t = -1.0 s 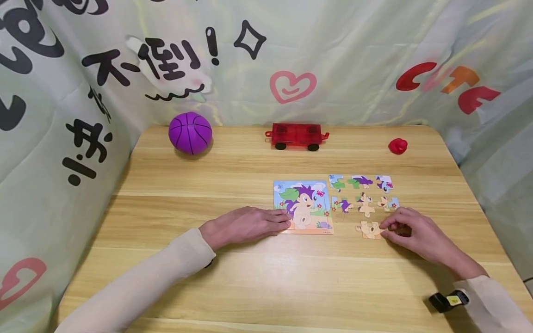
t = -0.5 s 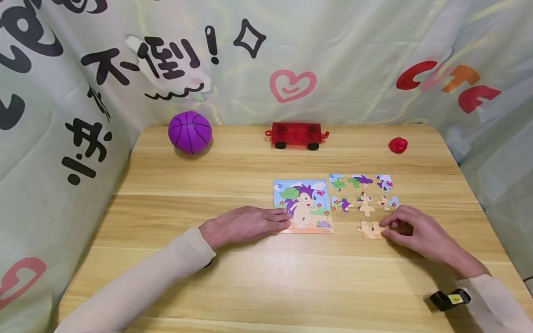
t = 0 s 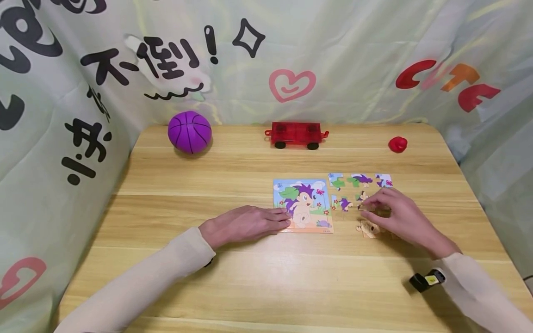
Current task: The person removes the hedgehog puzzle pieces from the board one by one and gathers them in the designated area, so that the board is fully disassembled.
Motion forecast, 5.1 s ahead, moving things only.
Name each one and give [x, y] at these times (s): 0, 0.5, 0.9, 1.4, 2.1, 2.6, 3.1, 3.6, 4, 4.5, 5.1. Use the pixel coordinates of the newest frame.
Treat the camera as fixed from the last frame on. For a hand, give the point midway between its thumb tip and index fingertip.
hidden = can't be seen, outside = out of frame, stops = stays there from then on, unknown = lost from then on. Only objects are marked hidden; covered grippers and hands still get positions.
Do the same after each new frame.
orange corner puzzle piece with a pink spot: hidden hidden hidden hidden hidden [279, 220] [279, 220] [281, 218] [281, 219] [295, 212] [343, 211]
left hand: [286, 228] [287, 228] [287, 228] [288, 229] [284, 228] [280, 204] [283, 197] stops
right hand: [368, 213] [349, 206] [349, 205] [331, 211] [302, 222] [301, 223] [299, 226] [293, 211] [291, 214] [306, 207] [356, 209]

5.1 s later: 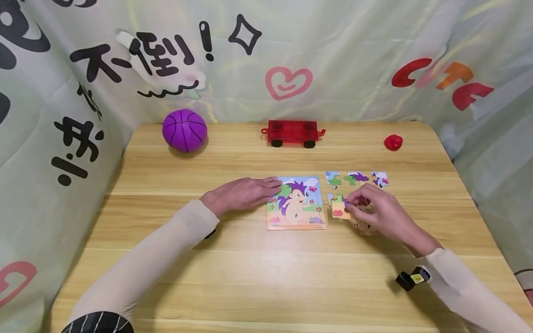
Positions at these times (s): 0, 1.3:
orange corner puzzle piece with a pink spot: [341, 210] [340, 224]
right hand: [353, 208] [350, 222]

